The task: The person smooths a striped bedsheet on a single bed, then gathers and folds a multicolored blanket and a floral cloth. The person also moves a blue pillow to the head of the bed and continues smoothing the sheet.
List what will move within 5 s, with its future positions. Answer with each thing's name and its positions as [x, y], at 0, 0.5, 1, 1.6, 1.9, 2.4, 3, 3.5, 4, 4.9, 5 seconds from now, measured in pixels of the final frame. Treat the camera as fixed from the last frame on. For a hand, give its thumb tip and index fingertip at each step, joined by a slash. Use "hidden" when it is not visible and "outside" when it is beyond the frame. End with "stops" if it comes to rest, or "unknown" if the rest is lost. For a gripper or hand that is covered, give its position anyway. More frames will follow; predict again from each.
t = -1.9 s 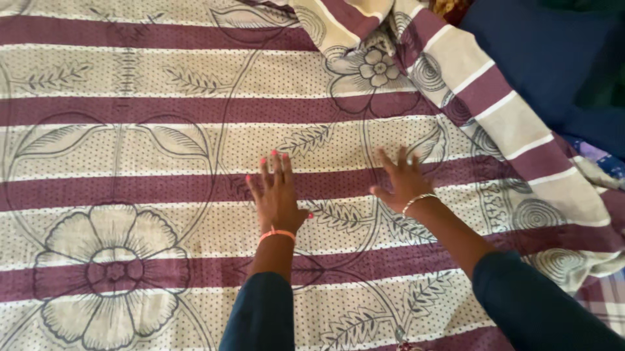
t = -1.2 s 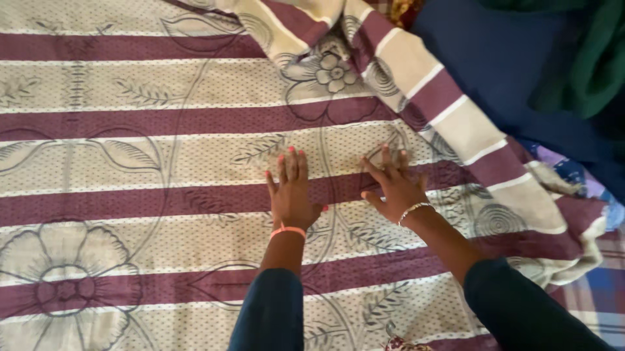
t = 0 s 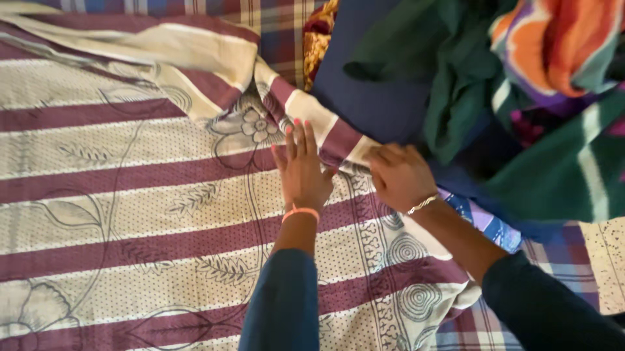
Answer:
multicolored green and pink blanket: [532, 93] [579, 88] [536, 80] [416, 77] [413, 88] [405, 103] [273, 122] outside hidden hidden hidden
maroon and cream striped bedsheet: [195, 210] [139, 211] stops
left hand: [335, 173]/[305, 123] [439, 102]/outside [397, 41]/[377, 48] [283, 83]/[253, 85] [337, 91]/[278, 41] [356, 103]/[321, 72] [191, 127]/[174, 132] outside unknown
right hand: [375, 170]/[367, 157] [501, 73]/outside [442, 111]/[487, 19] [368, 168]/[378, 106] [397, 160]/[465, 62] [402, 155]/[418, 94] [299, 195]/[255, 117] outside unknown

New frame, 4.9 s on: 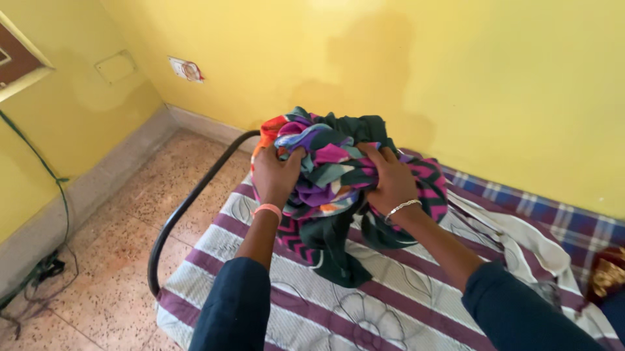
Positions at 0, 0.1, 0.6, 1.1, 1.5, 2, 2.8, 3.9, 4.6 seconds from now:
multicolored green and pink blanket: [340, 183] [327, 179] [302, 193] [293, 220] [291, 226] [285, 213] stops
left hand: [302, 148]/[287, 152] [287, 143]/[272, 147] [262, 160]/[250, 161] [273, 195]/[263, 192] [280, 220]/[266, 202] [278, 211]/[274, 188] [364, 254]/[357, 214] [478, 322]/[483, 271] [587, 349]/[612, 298]
right hand: [365, 184]/[358, 146] [350, 175]/[341, 138] [308, 181]/[300, 153] [297, 205]/[299, 186] [298, 225]/[303, 203] [301, 220]/[294, 190] [390, 258]/[394, 224] [489, 324]/[510, 290] outside

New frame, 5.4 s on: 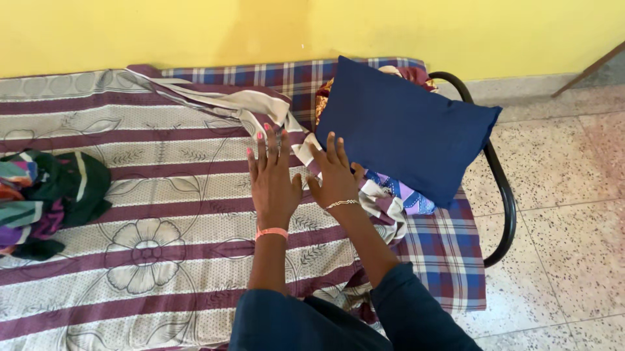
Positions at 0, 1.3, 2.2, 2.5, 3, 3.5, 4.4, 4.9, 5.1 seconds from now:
blue pillow: [402, 129] [402, 129] [369, 159] [372, 158] [394, 151] [383, 169] [293, 210] [232, 235] [182, 257]
left hand: [300, 178]/[284, 133] [366, 147]/[365, 109] [363, 156]/[367, 137] [367, 142]/[370, 138] [377, 105]/[384, 95] [360, 122]/[363, 112] [269, 195]/[272, 188] [183, 236]/[184, 225] [137, 246]/[136, 236]
right hand: [311, 182]/[312, 146] [381, 157]/[387, 125] [389, 159]/[391, 145] [397, 145]/[397, 140] [419, 106]/[419, 95] [425, 127]/[428, 120] [345, 176]/[346, 167] [260, 203]/[263, 195] [199, 228]/[209, 208]

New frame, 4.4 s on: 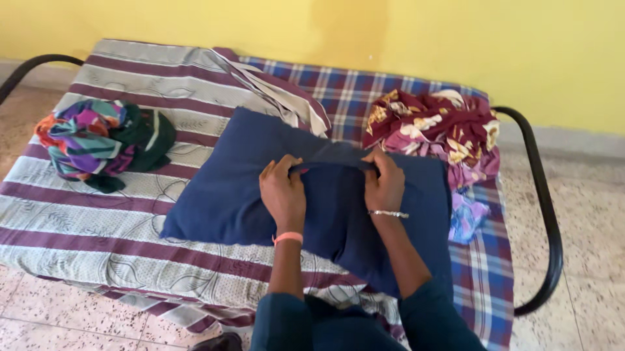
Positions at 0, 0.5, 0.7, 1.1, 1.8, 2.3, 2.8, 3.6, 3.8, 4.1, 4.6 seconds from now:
blue pillow: [317, 200] [242, 211] [185, 219] [95, 212] [92, 197] [29, 149] [24, 144] [58, 152] stops
left hand: [294, 169]/[298, 163] [217, 187]/[220, 178] [181, 187]/[182, 179] [111, 188]/[113, 179] [57, 164]/[58, 155] outside [4, 135]/[4, 130] [70, 170]/[53, 149] [71, 163]/[52, 139] [91, 152]/[74, 122] [152, 148]/[138, 111]
right hand: [367, 166]/[369, 157] [286, 176]/[290, 169] [232, 187]/[243, 173] [155, 219]/[170, 187] [114, 166]/[121, 163] [52, 117]/[53, 114] [39, 129]/[26, 122] [74, 172]/[62, 153] [79, 170]/[66, 149] [107, 155]/[90, 127] [181, 159]/[170, 125]

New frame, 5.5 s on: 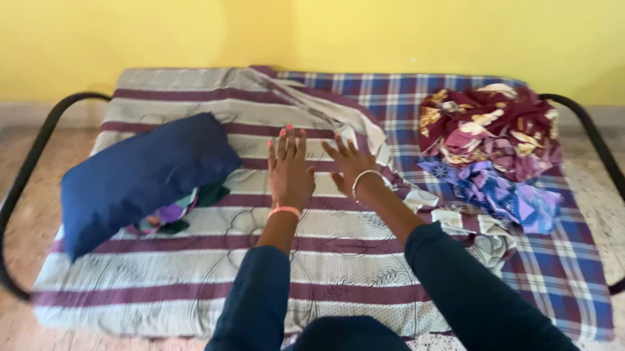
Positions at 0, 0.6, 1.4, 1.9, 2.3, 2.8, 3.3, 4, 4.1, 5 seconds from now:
maroon floral cloth: [490, 130] [490, 130] [490, 130] [490, 130] [490, 130] [490, 130] [490, 130] [438, 153] [436, 155] [466, 142]
left hand: [312, 168]/[300, 129] [354, 169]/[335, 133] [390, 170]/[373, 134] [426, 150]/[413, 116] [460, 139]/[450, 105] [485, 121]/[478, 88] [485, 119]/[480, 92] [448, 147]/[445, 117] [440, 144]/[444, 115] [481, 110]/[468, 96]
right hand: [336, 174]/[322, 138] [375, 168]/[355, 137] [410, 168]/[392, 138] [446, 156]/[429, 127] [480, 140]/[466, 111] [512, 132]/[498, 106] [520, 127]/[509, 104] [488, 154]/[480, 121] [482, 157]/[474, 127] [522, 117]/[528, 97]

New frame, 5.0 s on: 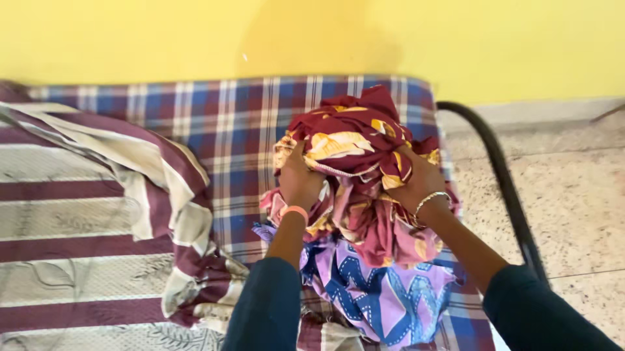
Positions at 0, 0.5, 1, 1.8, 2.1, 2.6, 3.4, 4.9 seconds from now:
maroon floral cloth: [353, 175] [314, 265] outside hidden hidden hidden hidden outside
left hand: [323, 167]/[303, 140] [227, 208]/[191, 132] unknown
right hand: [382, 188]/[394, 150] [394, 305]/[451, 203] unknown

